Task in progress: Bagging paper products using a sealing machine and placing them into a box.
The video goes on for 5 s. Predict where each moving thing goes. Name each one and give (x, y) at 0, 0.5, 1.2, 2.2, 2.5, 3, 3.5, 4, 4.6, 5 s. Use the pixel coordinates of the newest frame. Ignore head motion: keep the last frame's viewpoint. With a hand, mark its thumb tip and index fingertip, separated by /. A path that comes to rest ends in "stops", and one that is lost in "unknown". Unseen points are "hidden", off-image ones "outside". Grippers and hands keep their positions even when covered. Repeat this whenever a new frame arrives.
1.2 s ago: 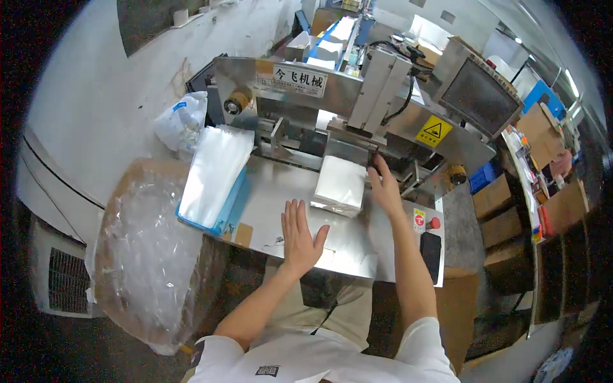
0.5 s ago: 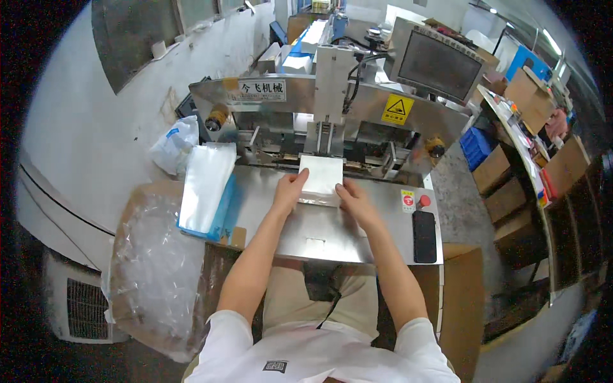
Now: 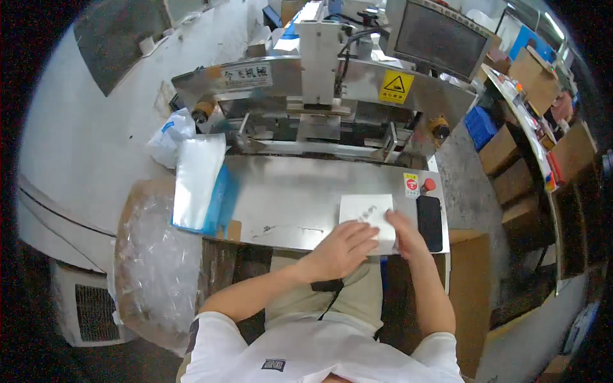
bagged white paper stack: (367, 222) (476, 257) (445, 256) (451, 255) stops
clear plastic bag: hidden hidden hidden (196, 175) (289, 205) (325, 264) (327, 241) (314, 176) (318, 171) (317, 166)
left hand: (364, 256)/(376, 238) (290, 145)/(292, 146) (155, 202)/(155, 197) (174, 158)/(174, 154) (284, 230)/(287, 221) (321, 259)/(318, 240) (306, 238)/(302, 237) (307, 138)/(303, 138) (326, 225)/(312, 204) (321, 224)/(308, 205)
right hand: (390, 214)/(385, 208) (485, 268)/(483, 265) (444, 270)/(440, 274) (450, 224)/(452, 212) (349, 220)/(359, 191) (342, 261)/(345, 256) (355, 248)/(358, 246) (346, 139)/(347, 140) (325, 153)/(331, 135) (326, 146)/(332, 129)

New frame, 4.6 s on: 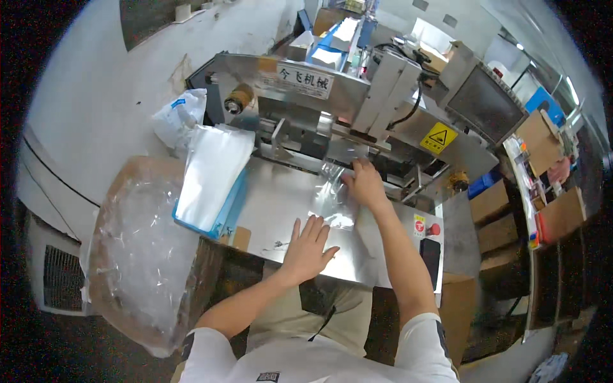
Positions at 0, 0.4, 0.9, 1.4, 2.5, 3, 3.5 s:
clear plastic bag: (337, 191) (337, 186) (341, 176) hidden hidden hidden hidden
bagged white paper stack: hidden hidden hidden (339, 188) (374, 254) (449, 319) hidden
left hand: (339, 248)/(329, 225) (335, 246)/(325, 224) (323, 234)/(306, 212) (318, 233)/(302, 211) (361, 260)/(364, 233) (315, 169)/(317, 166) (354, 190)/(348, 178)
right hand: (350, 175)/(359, 159) (352, 168)/(362, 153) (354, 160)/(361, 150) (372, 205)/(378, 191) (395, 257)/(395, 247) (454, 330)/(455, 327) (425, 349)/(420, 349)

